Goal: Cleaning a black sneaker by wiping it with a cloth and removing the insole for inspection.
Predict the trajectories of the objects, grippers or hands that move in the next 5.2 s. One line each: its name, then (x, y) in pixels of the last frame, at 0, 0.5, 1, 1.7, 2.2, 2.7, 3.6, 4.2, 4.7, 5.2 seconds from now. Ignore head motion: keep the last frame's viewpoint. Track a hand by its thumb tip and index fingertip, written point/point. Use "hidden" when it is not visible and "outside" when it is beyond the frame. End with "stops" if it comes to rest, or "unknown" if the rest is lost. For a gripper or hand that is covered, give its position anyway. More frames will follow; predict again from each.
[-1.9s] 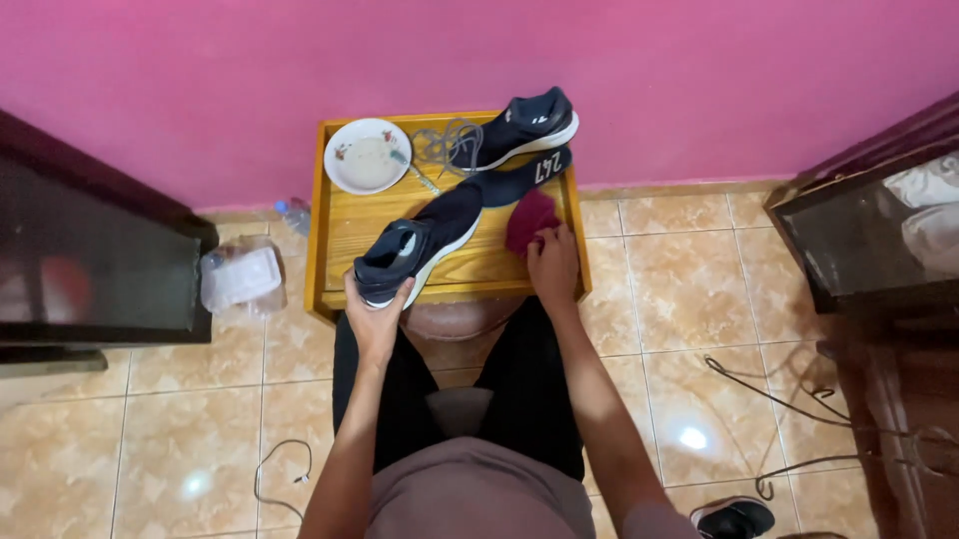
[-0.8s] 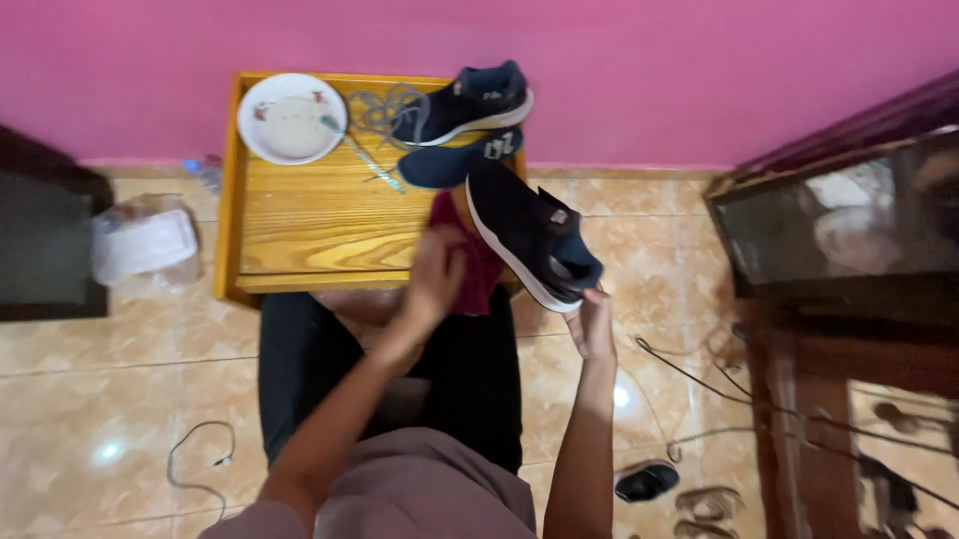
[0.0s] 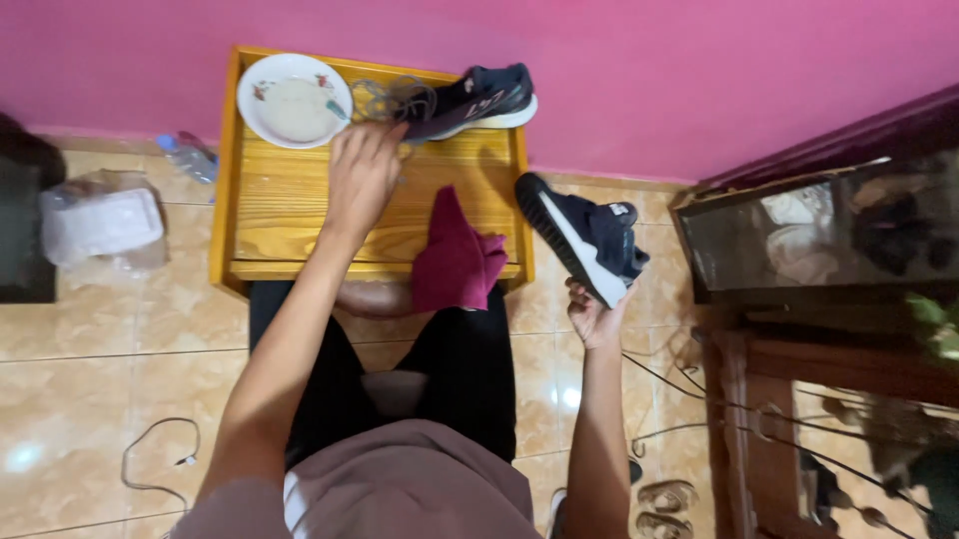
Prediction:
black sneaker with white sole: (584, 237) (493, 181) (483, 158) stops
magenta cloth: (456, 262) (456, 262) (456, 262) (449, 258) (487, 237) (494, 223) stops
navy insole marked 247: (453, 115) (321, 241) (316, 231) (321, 236) (324, 244) (334, 245) (322, 228) (323, 236) stops
toothbrush: (342, 117) (342, 117) (342, 117) (342, 117) (342, 117) (342, 117) (342, 117) (342, 117) (342, 117) (357, 139)
left hand: (395, 146)/(406, 126) (283, 265)/(292, 248) (279, 263)/(283, 245) (282, 266)/(285, 248) (285, 274)/(288, 256) (287, 253)/(283, 240) (254, 217)/(259, 211) (259, 232)/(257, 216) (257, 230)/(261, 215) (260, 234)/(265, 220)
right hand: (642, 274)/(576, 270) (568, 161)/(532, 187) (527, 131)/(545, 128) (458, 263)/(467, 247) (498, 234)/(503, 217) (477, 254)/(488, 241) (482, 260)/(484, 241) (482, 263)/(483, 246) (482, 263)/(486, 245) (385, 178)/(382, 149)

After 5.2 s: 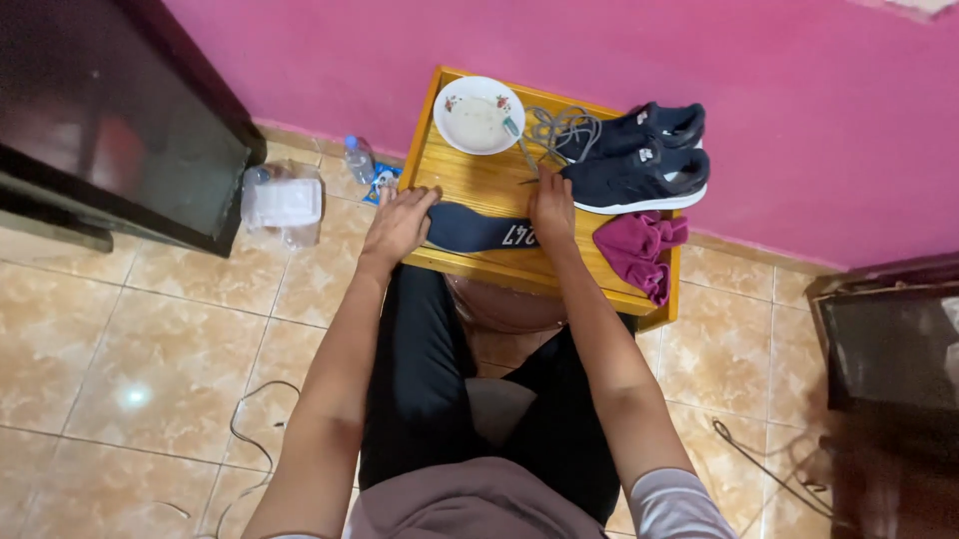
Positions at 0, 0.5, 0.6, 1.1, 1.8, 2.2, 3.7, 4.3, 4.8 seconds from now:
toothbrush: (524, 150) (509, 140) (504, 138) (506, 133) (531, 236) (456, 250) (461, 253) (460, 262) (530, 247)
left hand: (428, 216)/(436, 203) (429, 219)/(436, 208) (430, 218)/(440, 207) (434, 211)/(436, 203) (438, 237)/(433, 214) (439, 236)/(438, 200) (425, 221)/(441, 207) (439, 237)/(440, 216) (442, 243)/(438, 216)
right hand: (535, 192)/(541, 165) (522, 157)/(523, 142) (516, 149)/(517, 140) (519, 144)/(515, 138) (529, 267)/(524, 247) (471, 282)/(460, 252) (475, 280)/(465, 260) (487, 297)/(473, 268) (536, 283)/(530, 257)

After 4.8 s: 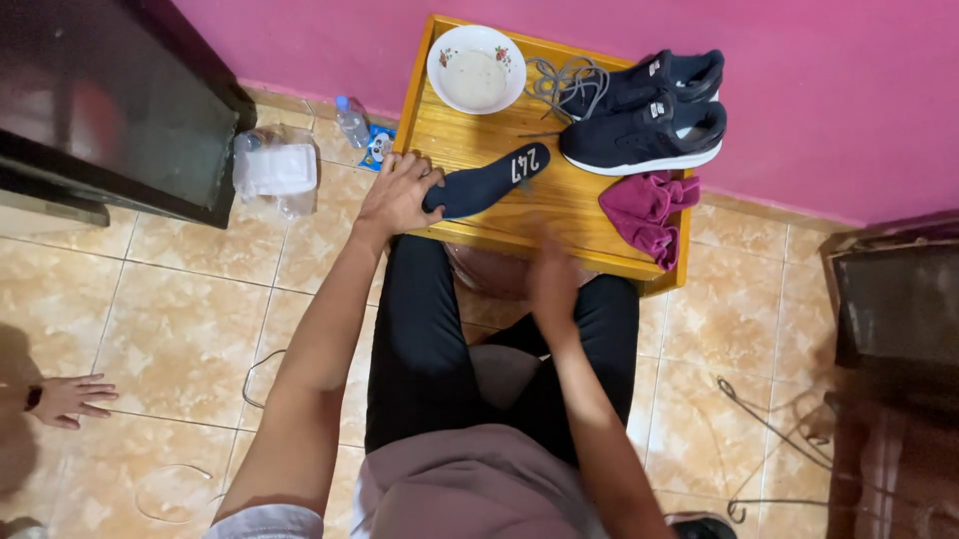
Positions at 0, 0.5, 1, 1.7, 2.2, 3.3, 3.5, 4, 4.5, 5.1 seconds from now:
toothbrush: (535, 214) (557, 200) (524, 207) (519, 198) (553, 183) (516, 81) (508, 74) (499, 77) (520, 102) (516, 202)
right hand: (541, 252)/(536, 225) (568, 236)/(563, 219) (546, 236)/(531, 220) (534, 225)/(520, 205) (565, 217)/(555, 188) (529, 94)/(531, 91) (520, 84)/(521, 83) (516, 92)/(513, 87) (544, 122)/(540, 122) (541, 235)/(525, 219)

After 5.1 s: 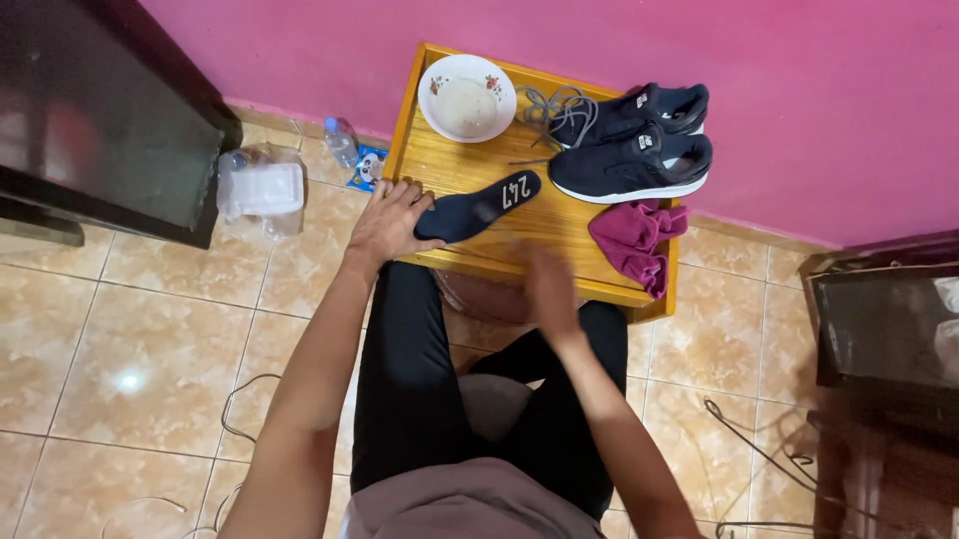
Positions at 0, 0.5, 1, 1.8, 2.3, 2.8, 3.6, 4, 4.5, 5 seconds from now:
toothbrush: (506, 234) (487, 228) (544, 211) (459, 237) (459, 241) (458, 251) (454, 263) (496, 245) (464, 257) (505, 231)
left hand: (442, 247)/(428, 208) (441, 247)/(429, 208) (443, 248)/(429, 208) (440, 244)/(453, 186) (440, 249)/(452, 183) (418, 224)/(436, 206) (430, 226)/(427, 212) (421, 221)/(424, 207) (423, 221)/(433, 212) (441, 244)/(438, 209)
right hand: (531, 266)/(516, 250) (509, 264)/(496, 239) (556, 248)/(553, 224) (477, 259)/(468, 249) (484, 265)/(475, 254) (489, 278)/(476, 269) (484, 302)/(471, 278) (518, 273)/(506, 258) (496, 286)/(480, 272) (524, 262)/(514, 247)

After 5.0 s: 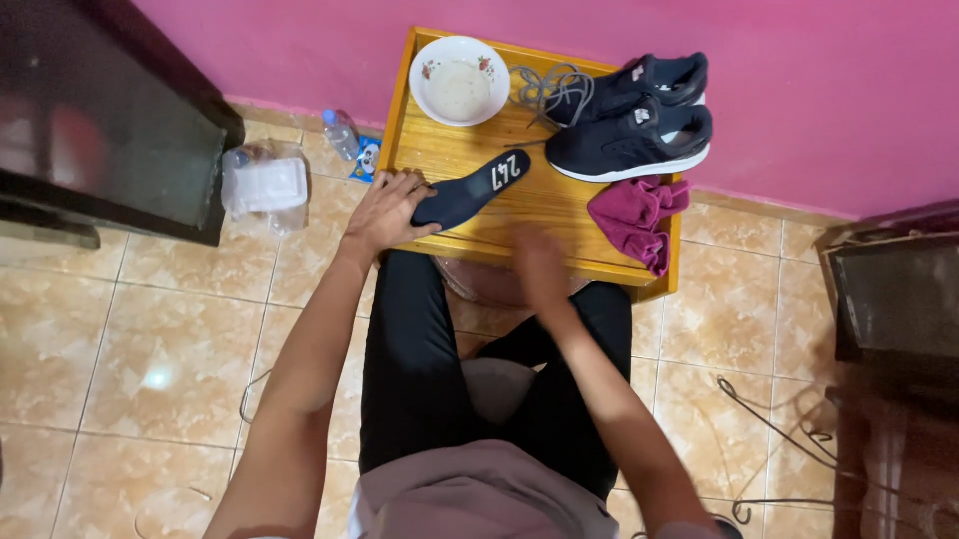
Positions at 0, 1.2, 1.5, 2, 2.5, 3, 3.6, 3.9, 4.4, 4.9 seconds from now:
toothbrush: (501, 213) (498, 215) (502, 219) (534, 191) (536, 180) (487, 101) (478, 89) (481, 92) (477, 94) (494, 105)
left hand: (437, 228)/(432, 194) (437, 230)/(432, 191) (436, 230)/(432, 192) (434, 229)/(430, 191) (435, 228)/(430, 189) (439, 224)/(427, 186) (432, 197)/(421, 186) (432, 207)/(423, 191) (432, 204)/(422, 190) (436, 225)/(423, 191)
right hand: (521, 243)/(511, 229) (523, 247)/(508, 225) (526, 254)/(516, 237) (546, 224)/(538, 202) (554, 214)/(546, 188) (513, 121)/(513, 111) (501, 97)/(500, 96) (497, 105)/(497, 101) (492, 110)/(495, 106) (518, 126)/(511, 133)

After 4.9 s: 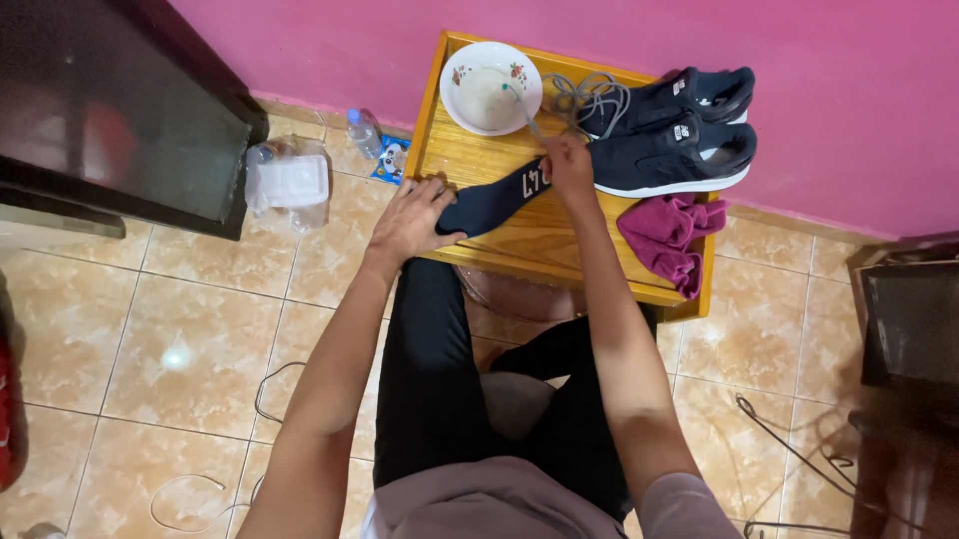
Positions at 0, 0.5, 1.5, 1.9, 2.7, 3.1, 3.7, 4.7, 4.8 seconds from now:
toothbrush: (526, 115) (560, 211) (563, 192) (502, 224) (556, 209) (467, 243) (461, 239) (452, 249) (463, 246)
left hand: (462, 238)/(451, 203) (457, 242)/(455, 204) (458, 242)/(457, 204) (459, 239)/(459, 201) (462, 241)/(458, 209) (462, 243)/(453, 194) (455, 243)/(461, 176) (448, 208)/(461, 176) (449, 207)/(461, 175)
right hand: (549, 138)/(542, 145) (577, 245)/(572, 222) (565, 241)/(560, 221) (536, 265)/(520, 241) (563, 248)/(558, 226) (493, 280)/(478, 255) (482, 269)/(467, 243) (467, 276)/(462, 262) (484, 267)/(472, 251)

